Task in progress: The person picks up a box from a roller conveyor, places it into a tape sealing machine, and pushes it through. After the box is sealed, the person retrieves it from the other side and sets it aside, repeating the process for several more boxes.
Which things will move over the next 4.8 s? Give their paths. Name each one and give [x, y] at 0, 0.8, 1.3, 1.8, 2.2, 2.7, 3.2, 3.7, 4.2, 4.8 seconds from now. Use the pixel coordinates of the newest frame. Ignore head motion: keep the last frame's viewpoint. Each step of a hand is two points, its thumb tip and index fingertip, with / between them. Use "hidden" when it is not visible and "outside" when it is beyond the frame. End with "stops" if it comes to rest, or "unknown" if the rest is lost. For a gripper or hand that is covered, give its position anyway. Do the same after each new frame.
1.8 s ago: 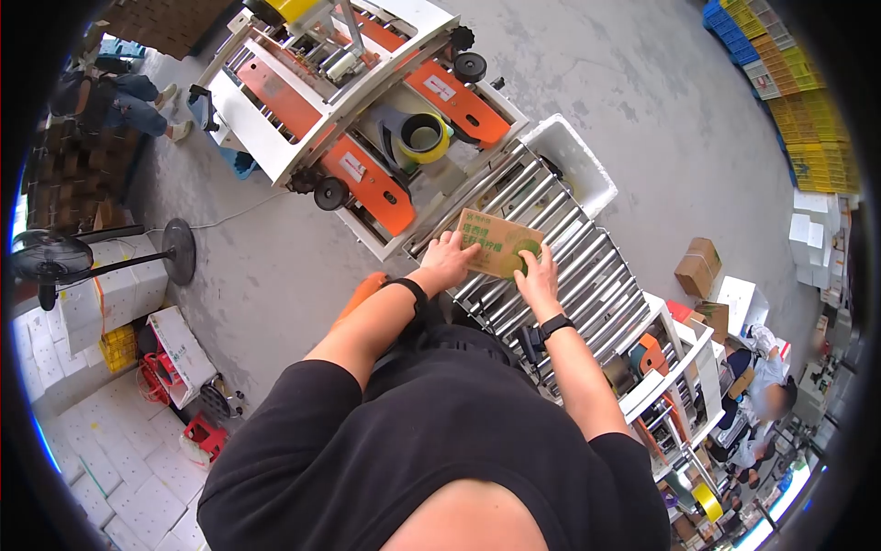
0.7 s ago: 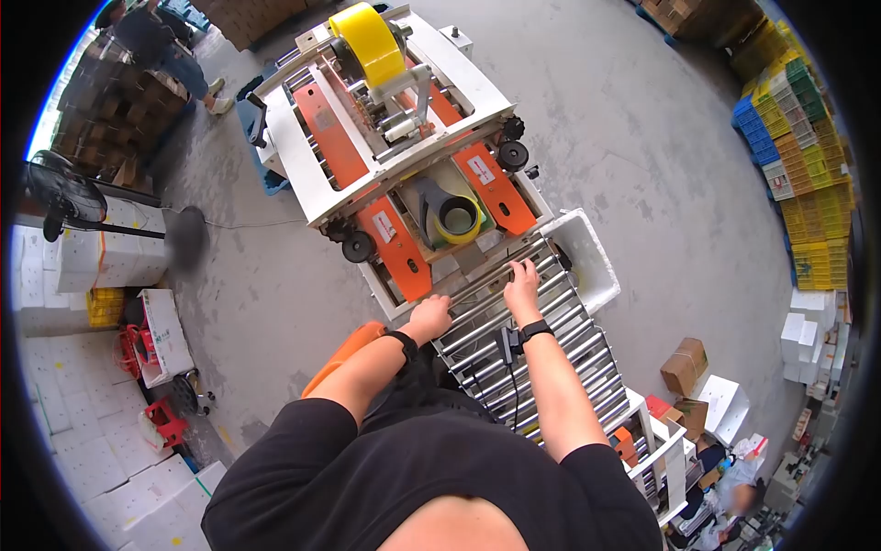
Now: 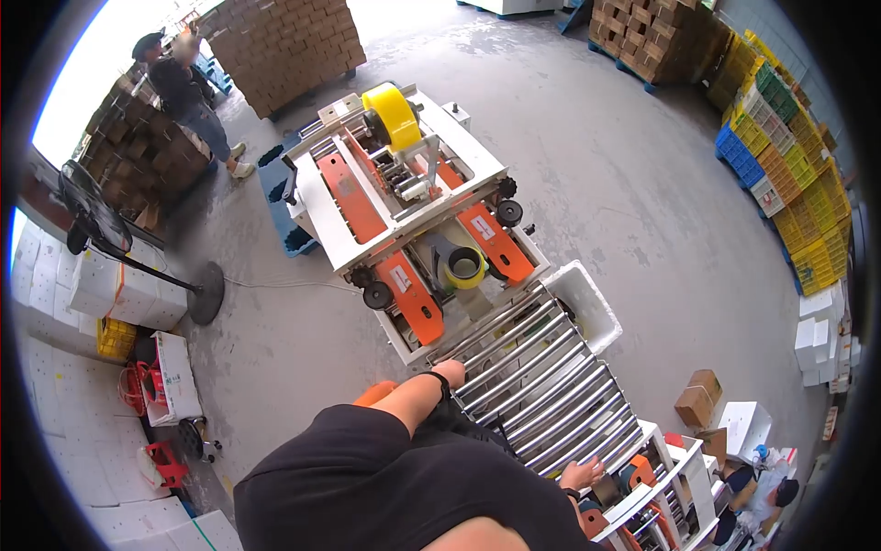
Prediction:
brown cardboard box with green print: hidden hidden hidden [615, 485] [609, 466] [506, 403] [516, 369] [509, 361] [471, 298] [389, 186]
left hand: [456, 382]/[454, 379] [459, 380]/[458, 376] [457, 382]/[455, 373] [456, 384]/[455, 377] [446, 386]/[445, 376] [443, 388]/[444, 375] [477, 382]/[494, 369] [478, 374]/[484, 365] [461, 361]/[465, 340] [422, 387]/[419, 383]
right hand: [578, 466]/[596, 458] [580, 452]/[596, 445] [571, 456]/[586, 446] [570, 455]/[604, 445] [591, 469]/[624, 446] [495, 420]/[496, 381] [514, 403]/[523, 379] [496, 384]/[518, 372] [482, 316]/[486, 294] [548, 470]/[552, 472]

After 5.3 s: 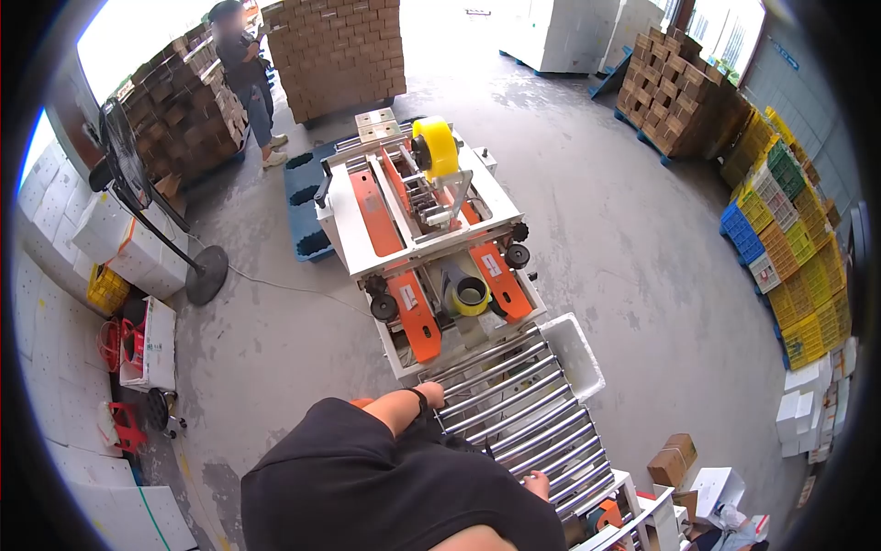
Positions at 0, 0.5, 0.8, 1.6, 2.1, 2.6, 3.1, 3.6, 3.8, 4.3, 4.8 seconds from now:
left hand: [437, 406]/[435, 403] [429, 406]/[425, 404] [435, 406]/[431, 402] [435, 403]/[431, 399] [437, 404]/[433, 398] [442, 399]/[449, 379] [481, 325]/[480, 315] [486, 326]/[491, 291] [507, 390]/[531, 362] [423, 395]/[425, 389] [453, 392]/[456, 395]
right hand: [521, 477]/[529, 473] [514, 477]/[521, 473] [518, 479]/[526, 475] [532, 477]/[541, 473] [535, 479]/[543, 476] [535, 482]/[543, 478] [526, 489]/[533, 484] [526, 486]/[530, 483] [534, 480]/[535, 478] [518, 528]/[520, 529] [504, 532]/[507, 533]

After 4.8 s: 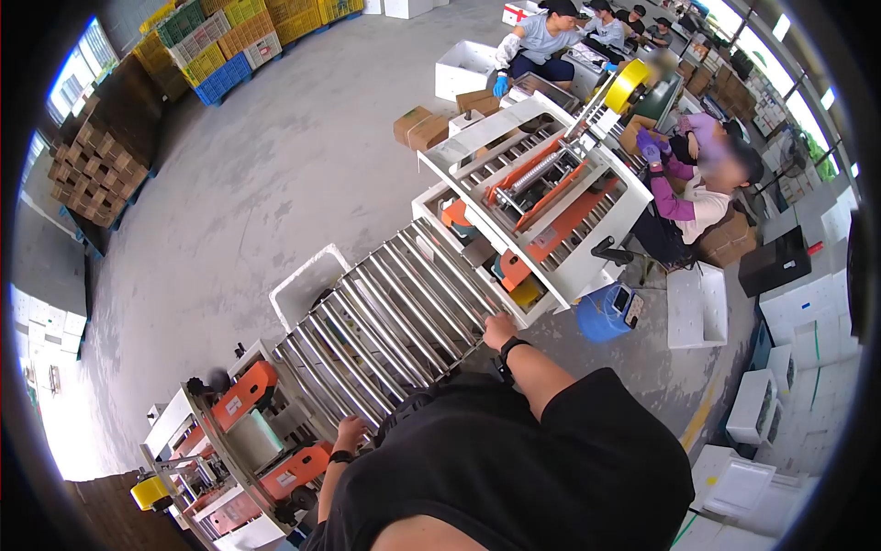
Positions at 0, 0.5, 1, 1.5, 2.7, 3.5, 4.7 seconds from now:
brown cardboard box with green print: hidden hidden hidden hidden hidden [460, 254] [321, 391]
left hand: [357, 418]/[360, 414] [359, 425]/[363, 423] [358, 421]/[362, 421] [357, 420]/[360, 419] [357, 420]/[360, 418] [362, 432]/[365, 431] [351, 426]/[329, 411]
right hand: [490, 332]/[492, 326] [489, 333]/[489, 327] [486, 332]/[488, 322] [480, 320]/[480, 314] [476, 319]/[478, 314] [460, 299]/[446, 271] [356, 381]/[331, 375]

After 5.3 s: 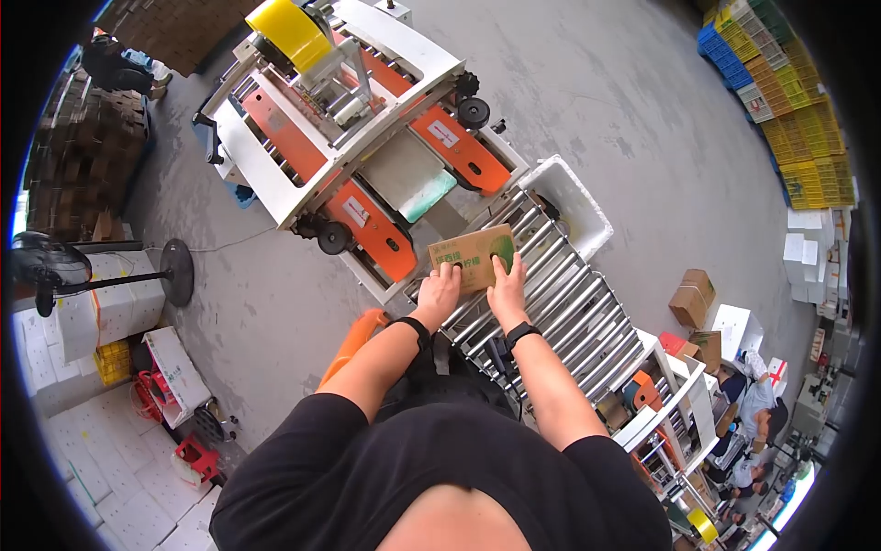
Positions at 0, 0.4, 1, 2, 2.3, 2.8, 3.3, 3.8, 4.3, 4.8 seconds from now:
brown cardboard box with green print: [472, 258] [441, 206] hidden hidden hidden hidden hidden hidden hidden hidden
brown cardboard box with green print: hidden hidden [610, 398] [490, 317] [499, 282] [498, 286] [510, 272] [487, 295] [486, 293] [456, 234]
left hand: [454, 293]/[454, 269] [441, 300]/[446, 281] [419, 312]/[417, 302] [427, 317]/[421, 293] [453, 313]/[462, 291] [465, 314]/[467, 275] [471, 298]/[464, 269] [466, 320]/[458, 286] [457, 320]/[465, 297] [451, 281]/[446, 251]
right hand: [494, 288]/[496, 259] [472, 238]/[468, 215] [557, 391]/[566, 379] [493, 315]/[499, 287] [525, 319]/[527, 301] [504, 322]/[520, 289] [523, 304]/[546, 286] [505, 317]/[514, 287] [502, 322]/[509, 293] [489, 257]/[478, 229]

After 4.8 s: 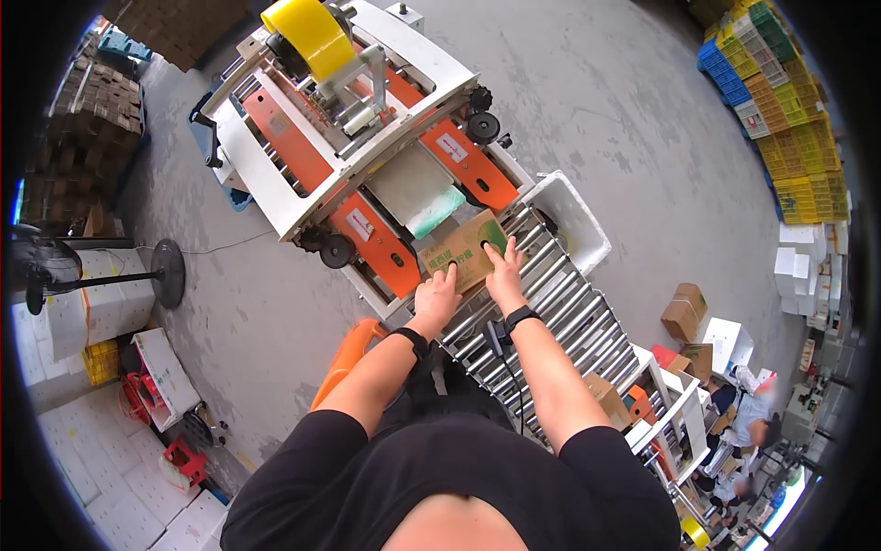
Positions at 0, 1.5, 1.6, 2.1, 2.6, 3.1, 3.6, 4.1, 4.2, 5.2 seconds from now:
brown cardboard box with green print: [604, 402] [534, 331] [533, 318] [531, 305] [483, 278] [435, 221] hidden hidden hidden hidden
left hand: [457, 298]/[452, 268] [430, 344]/[431, 329] [440, 345]/[444, 333] [501, 326]/[509, 308] [463, 314]/[464, 295] [437, 322]/[437, 311] [398, 336]/[392, 323] [451, 331]/[451, 315] [451, 331]/[450, 316] [418, 354]/[412, 340]
right hand: [495, 275]/[486, 247] [515, 320]/[508, 301] [529, 321]/[528, 297] [537, 335]/[548, 305] [499, 310]/[503, 276] [496, 271]/[493, 246] [573, 401]/[584, 390] [580, 422]/[598, 415] [580, 427]/[598, 421] [504, 375]/[501, 327]

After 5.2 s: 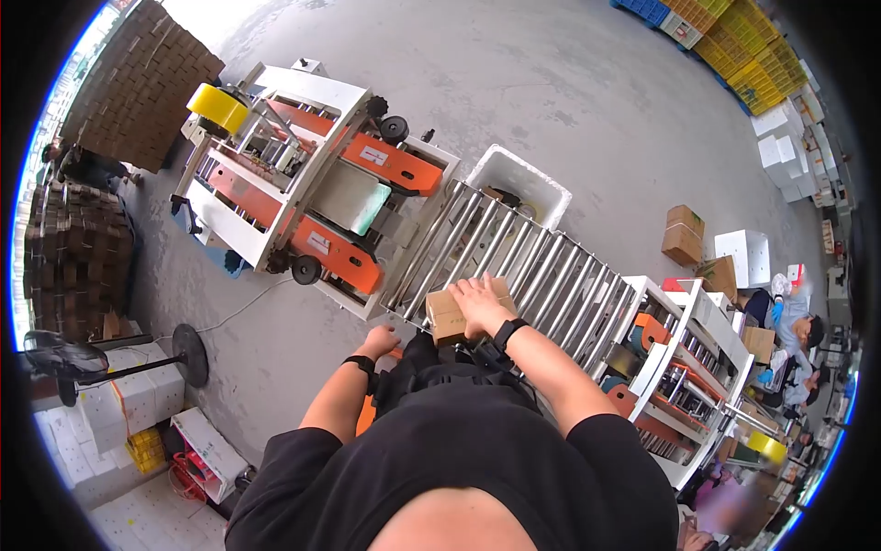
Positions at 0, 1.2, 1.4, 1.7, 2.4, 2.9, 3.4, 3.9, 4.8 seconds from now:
brown cardboard box with green print: [468, 309] [438, 269] [422, 249] [394, 228] [185, 136] stops
left hand: [399, 341]/[393, 332] [408, 295]/[412, 271] [404, 276]/[401, 259] [399, 271]/[398, 256] [388, 325]/[386, 324] [429, 312]/[426, 310] [416, 317]/[412, 315] [421, 316]/[417, 316] [415, 322]/[412, 320]
right hand: [474, 332]/[454, 287] [460, 297]/[455, 269] [457, 261]/[446, 240] [416, 232]/[410, 214] [544, 302]/[550, 287] [557, 313]/[569, 298] [568, 312]/[583, 296] [577, 316]/[597, 301] [598, 318]/[624, 305]

